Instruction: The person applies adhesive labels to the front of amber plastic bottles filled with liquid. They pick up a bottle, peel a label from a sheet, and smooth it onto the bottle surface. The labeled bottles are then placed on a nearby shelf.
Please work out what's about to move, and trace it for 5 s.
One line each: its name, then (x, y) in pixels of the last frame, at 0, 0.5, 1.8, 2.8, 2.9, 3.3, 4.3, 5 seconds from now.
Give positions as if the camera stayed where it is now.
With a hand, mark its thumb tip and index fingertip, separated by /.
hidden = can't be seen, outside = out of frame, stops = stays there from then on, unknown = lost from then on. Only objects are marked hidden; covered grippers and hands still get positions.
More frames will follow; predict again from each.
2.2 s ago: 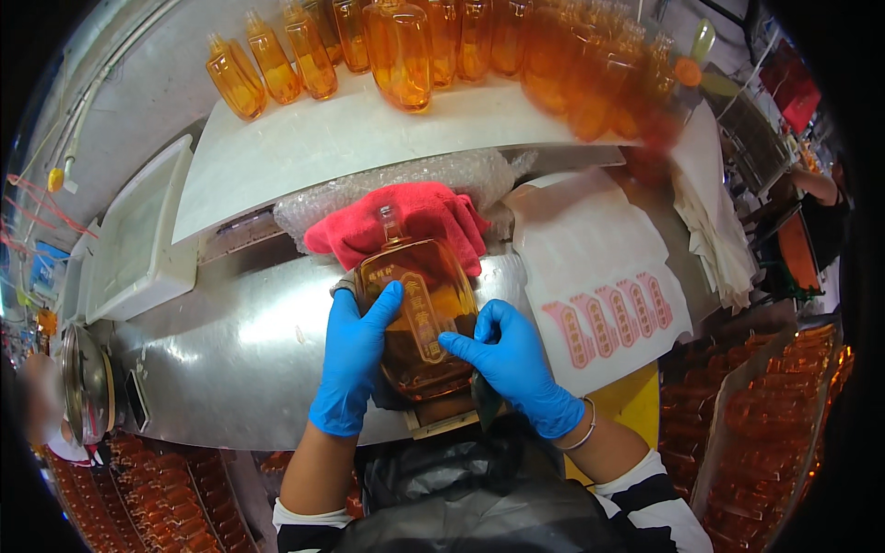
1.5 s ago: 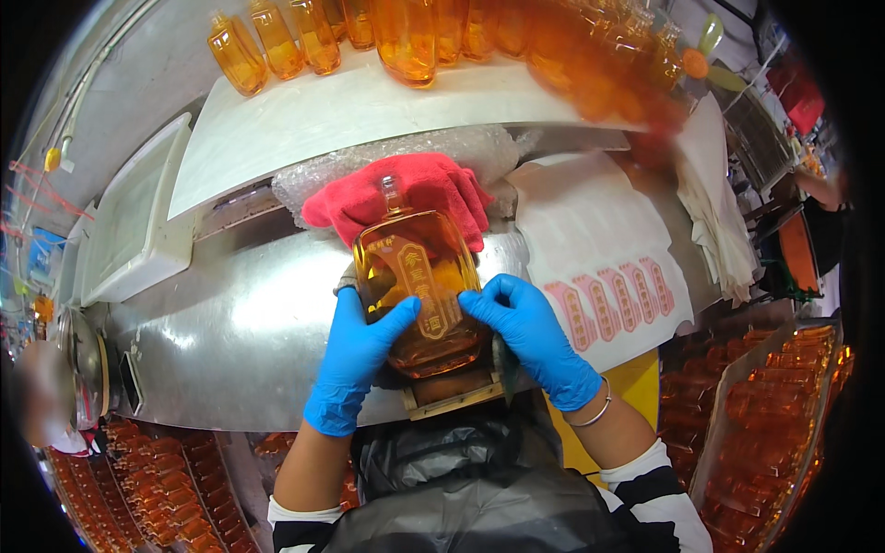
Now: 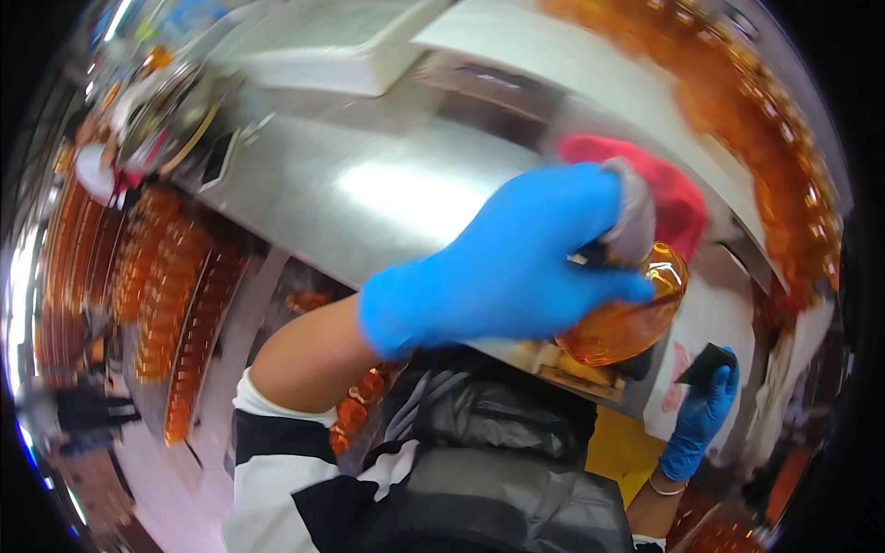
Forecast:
amber bottle: (622, 311) (234, 424) hidden hidden hidden hidden hidden hidden
amber bottle: (712, 89) (712, 89) (712, 89) (702, 69) (702, 69) (647, 141) (627, 279) (621, 275)
dark green squeegee card: (707, 366) (714, 293) (742, 362) (708, 428) (708, 430) (712, 426) (660, 359) (623, 384)
pink and gold label: (412, 382) (248, 429) hidden hidden hidden hidden hidden hidden
pink and gold label: hidden hidden hidden (714, 402) (714, 405) (738, 382) (649, 275) (644, 275)
left hand: (626, 284)/(631, 249) (182, 449)/(166, 439) (205, 377)/(202, 375) (719, 96)/(685, 31) (717, 94)/(683, 30) (635, 101)/(634, 97) (638, 259)/(608, 212) (642, 230)/(614, 213)
right hand: (723, 373)/(720, 352) (730, 297)/(720, 276) (768, 360)/(760, 351) (719, 399)/(725, 408) (721, 399)/(725, 409) (734, 387)/(736, 382) (661, 282)/(678, 295) (630, 310)/(650, 336)

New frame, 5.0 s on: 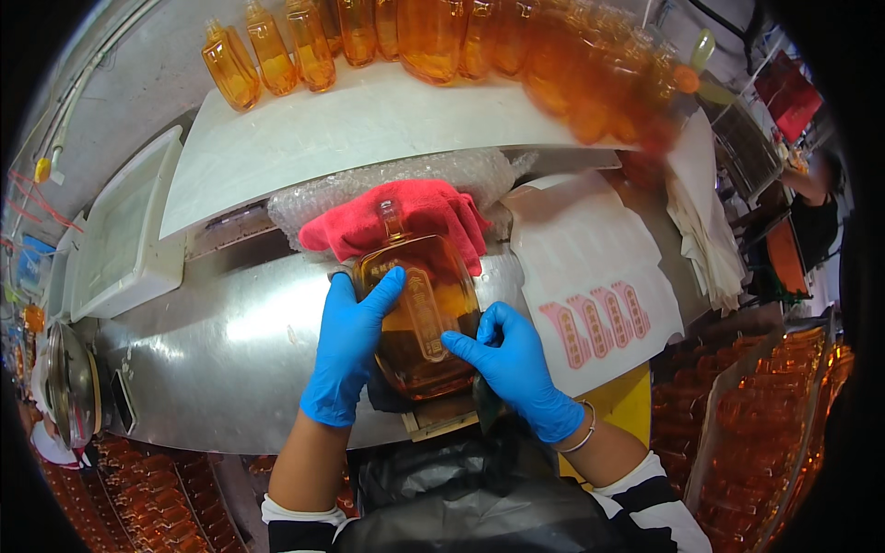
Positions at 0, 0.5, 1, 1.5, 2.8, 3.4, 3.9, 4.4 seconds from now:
amber bottle: (419, 315) (420, 311) (419, 312) (422, 314) (427, 341) (185, 544) hidden hidden
dark green squeegee card: (487, 402) (541, 357) (490, 403) (492, 402) (592, 310) hidden hidden (659, 287)
pink and gold label: (423, 314) (423, 308) (423, 312) (425, 313) hidden (186, 536) hidden hidden
left hand: (399, 272)/(380, 264) (372, 324)/(362, 296) (400, 282)/(374, 258) (404, 286)/(371, 257) (386, 286)/(369, 266) outside (253, 517)/(256, 518) (167, 519)/(167, 516)
right hand: (448, 338)/(488, 342) (535, 294)/(521, 320) (447, 345)/(487, 340) (453, 337)/(487, 340) (616, 294)/(601, 281) (599, 231)/(576, 226) (696, 230)/(685, 210) (685, 262)/(676, 270)

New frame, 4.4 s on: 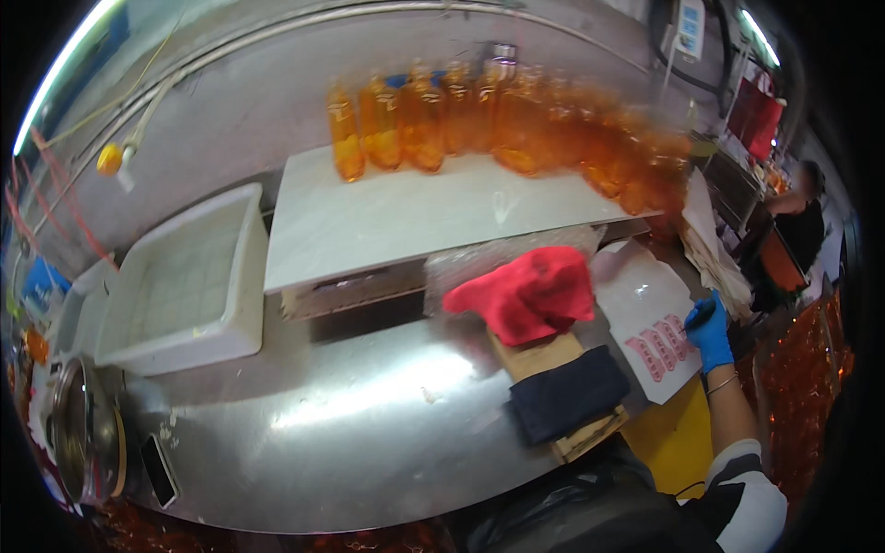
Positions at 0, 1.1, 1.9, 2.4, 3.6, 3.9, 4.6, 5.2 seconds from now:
amber bottle: (346, 135) (314, 156) (578, 359) (571, 349) (576, 346) stops
dark green squeegee card: (698, 317) (695, 338) (700, 340) (704, 342) (628, 413) (627, 411) (617, 396) (624, 401)
pink and gold label: (676, 333) (683, 319) (693, 312) (681, 297) (583, 346) stops
left hand: outside (301, 151)/(286, 156) (550, 358)/(506, 325) (538, 348)/(504, 313) (567, 322)/(531, 318) (567, 321)/(530, 319) (554, 321)/(521, 316) (553, 323)/(524, 320)
right hand: (714, 290)/(708, 299) (678, 321)/(692, 306) (689, 295)/(691, 296) (685, 308)/(678, 303) (590, 373)/(619, 368) (591, 373)/(616, 368) (585, 351)/(615, 358) (590, 362)/(615, 362)

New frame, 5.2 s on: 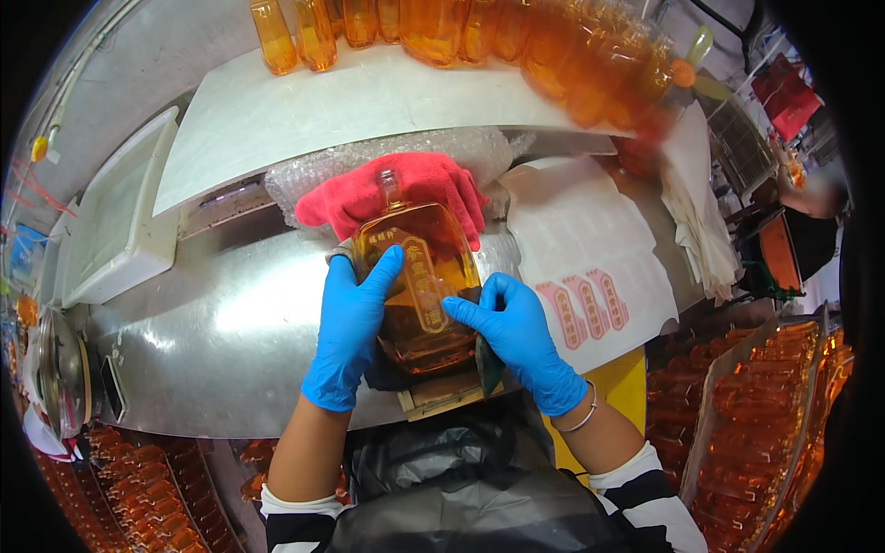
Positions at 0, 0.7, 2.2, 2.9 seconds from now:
amber bottle: (419, 288) (420, 286) (417, 284) (290, 380)
dark green squeegee card: (488, 368) (555, 263) (429, 225) (479, 395)
pink and gold label: (420, 283) (422, 278) (418, 281) (295, 425)
left hand: (396, 250)/(378, 239) (429, 320)/(377, 280) (335, 220)/(339, 232) (229, 441)/(187, 424)
right hand: (450, 306)/(488, 313) (572, 232)/(540, 247) (457, 229)/(456, 207) (492, 371)/(478, 368)

